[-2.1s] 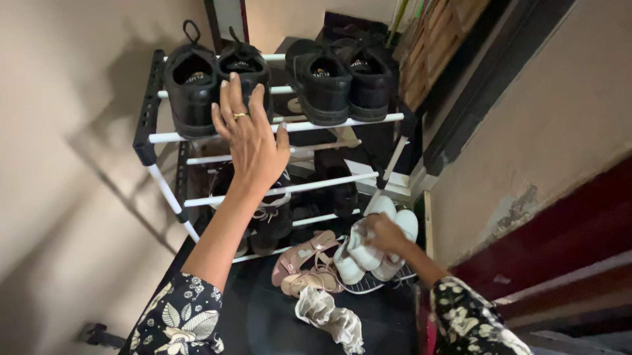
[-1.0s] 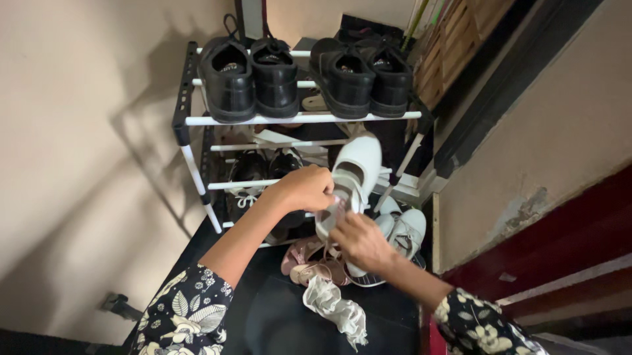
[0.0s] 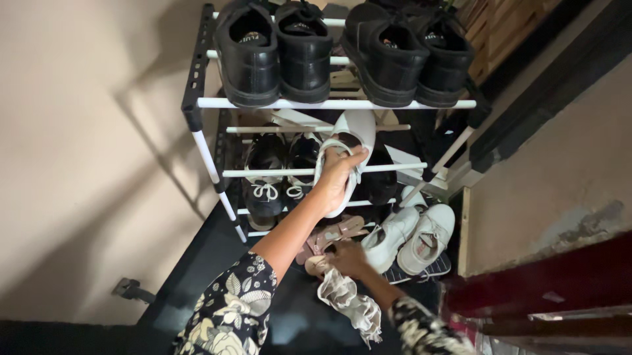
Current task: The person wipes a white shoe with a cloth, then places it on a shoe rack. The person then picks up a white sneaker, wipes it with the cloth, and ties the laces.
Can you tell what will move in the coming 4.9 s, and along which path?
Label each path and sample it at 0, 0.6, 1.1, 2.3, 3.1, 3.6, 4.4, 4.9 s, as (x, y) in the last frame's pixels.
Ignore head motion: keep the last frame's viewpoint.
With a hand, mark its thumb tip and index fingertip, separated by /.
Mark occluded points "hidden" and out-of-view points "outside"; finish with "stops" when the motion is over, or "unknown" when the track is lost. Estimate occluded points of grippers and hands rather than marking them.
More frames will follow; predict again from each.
white strap shoe: (345, 158) (349, 157) (351, 157) (356, 162) (390, 188) (415, 173) (382, 190) (361, 157)
off-white cloth: (350, 304) (350, 304) (366, 282) (440, 149) (474, 152) (399, 218) (490, 131) (383, 201)
left hand: (364, 155)/(342, 137) (368, 162)/(340, 138) (369, 163)/(341, 136) (359, 146)/(354, 136) (417, 222)/(422, 194) (404, 228)/(407, 205) (438, 252)/(426, 196) (333, 202)/(329, 155)
right hand: (326, 259)/(331, 245) (310, 331)/(306, 301) (361, 297)/(354, 281) (459, 165)/(464, 152) (492, 136)/(509, 117) (345, 254)/(324, 246) (511, 135)/(520, 131) (392, 213)/(392, 203)

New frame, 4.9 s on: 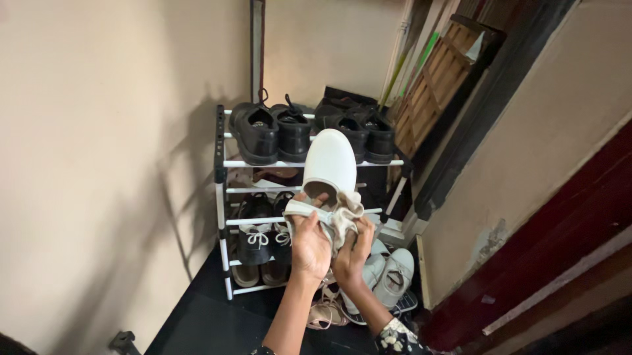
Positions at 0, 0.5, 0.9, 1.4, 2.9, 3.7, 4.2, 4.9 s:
white strap shoe: (327, 187) (311, 190) (328, 212) (358, 229) (305, 199) (308, 208) (335, 211) (320, 208)
off-white cloth: (344, 217) (333, 230) (418, 206) (398, 195) (331, 234) (273, 291) (382, 215) (365, 219)
left hand: (314, 213)/(307, 191) (285, 209)/(292, 197) (332, 225)/(316, 211) (381, 260)/(363, 224) (284, 236)/(278, 209) (290, 228)/(294, 199) (368, 256)/(336, 214) (296, 233)/(317, 205)
right hand: (351, 228)/(350, 221) (327, 242)/(341, 236) (441, 208)/(454, 197) (402, 210)/(409, 202) (321, 253)/(329, 240) (355, 233)/(328, 224) (404, 234)/(382, 219) (358, 231)/(361, 222)

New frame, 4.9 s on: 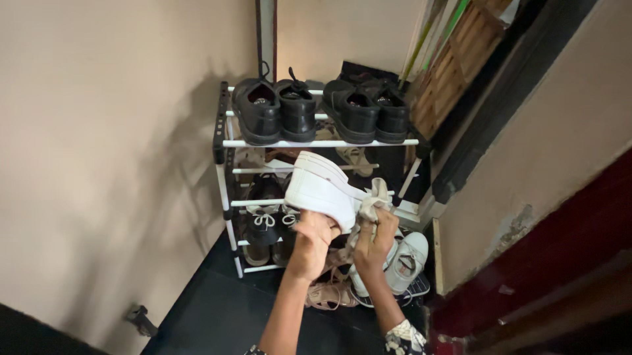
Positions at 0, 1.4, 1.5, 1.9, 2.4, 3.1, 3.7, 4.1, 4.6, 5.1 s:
white strap shoe: (324, 192) (340, 192) (343, 191) (360, 194) (356, 198) (333, 183) (353, 201) (352, 208) (344, 225) (336, 232)
off-white cloth: (373, 205) (383, 215) (374, 226) (377, 234) (388, 218) (347, 236) (393, 187) (406, 183) (404, 175) (388, 181)
left hand: (296, 220)/(321, 189) (261, 211)/(299, 176) (257, 213)/(293, 179) (312, 208)/(334, 193) (345, 237)/(346, 190) (290, 224)/(314, 183) (339, 236)/(341, 206) (343, 236)/(345, 203) (361, 254)/(367, 239) (358, 256)/(360, 227)
right hand: (365, 218)/(368, 208) (374, 225)/(380, 217) (378, 223)/(391, 212) (393, 209)/(405, 198) (396, 203)/(396, 195) (336, 243)/(350, 221) (370, 214)/(376, 194) (387, 209)/(405, 185) (390, 206)/(393, 184) (387, 210)/(384, 185)

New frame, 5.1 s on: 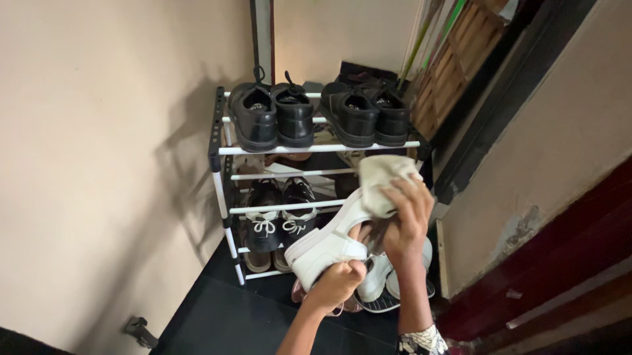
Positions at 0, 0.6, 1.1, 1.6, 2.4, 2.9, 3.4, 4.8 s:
white strap shoe: (336, 237) (315, 189) (283, 187) (322, 194) (324, 189) (336, 191) (293, 201) (276, 212)
off-white cloth: (386, 183) (360, 206) (343, 221) (350, 236) (347, 239) (368, 235) (346, 226) (310, 249)
left hand: (359, 260)/(360, 230) (265, 233)/(299, 188) (240, 230)/(266, 189) (278, 225)/(308, 196) (289, 227)/(299, 212) (298, 222)/(321, 200) (306, 220)/(297, 197) (260, 223)/(257, 196)
right hand: (386, 213)/(382, 188) (315, 253)/(327, 232) (343, 231)/(338, 222) (337, 249)/(337, 231) (351, 229)/(331, 220) (369, 227)/(357, 216) (344, 226)/(341, 217) (305, 270)/(307, 243)

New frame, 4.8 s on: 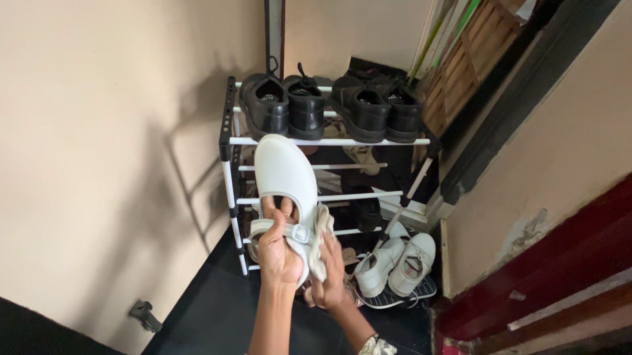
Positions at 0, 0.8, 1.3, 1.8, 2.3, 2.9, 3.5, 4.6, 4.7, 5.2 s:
white strap shoe: (289, 202) (336, 215) (346, 234) (355, 231) (331, 249) (318, 206) (283, 219) (317, 228) (332, 223) (432, 181)
off-white cloth: (321, 242) (401, 205) (410, 200) (336, 264) (387, 199) (344, 240) (341, 266) (344, 288) (354, 288) (383, 240)
left hand: (274, 213)/(270, 185) (343, 230)/(338, 210) (369, 249)/(376, 235) (348, 261)/(360, 242) (352, 260)/(367, 240) (310, 217)/(301, 188) (270, 215)/(259, 206) (304, 226)/(324, 217) (320, 221)/(336, 216) (283, 207)/(290, 210)
right hand: (314, 262)/(318, 235) (389, 220)/(406, 196) (404, 223)/(410, 193) (312, 290)/(291, 279) (410, 224)/(396, 198) (340, 244)/(338, 232) (330, 269)/(330, 229) (372, 267)/(357, 234) (378, 269)/(366, 237) (410, 233)/(427, 221)

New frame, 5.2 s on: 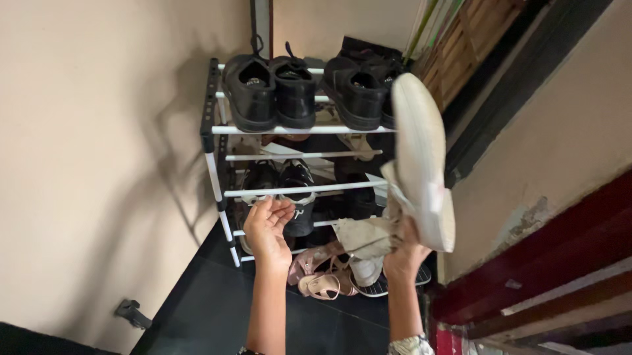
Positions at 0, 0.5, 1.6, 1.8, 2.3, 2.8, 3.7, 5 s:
white strap shoe: (423, 166) (370, 172) (350, 187) (328, 191) (353, 173) (293, 185) (341, 190) (288, 199)
off-white cloth: (373, 229) (349, 239) (333, 261) (332, 265) (329, 279) (344, 284) (357, 295) hidden
left hand: (268, 200)/(275, 203) (275, 202)/(283, 199) (271, 218)/(251, 184) (309, 216)/(299, 180) (316, 214)/(294, 178) (320, 212)/(298, 193) (348, 233)/(330, 201) (276, 202)/(291, 204)
right hand: (401, 221)/(419, 208) (373, 225)/(386, 213) (361, 242)/(383, 228) (340, 242)/(364, 225) (357, 224)/(338, 211) (353, 223)/(340, 237) (346, 240)/(334, 206) (312, 257)/(319, 241)

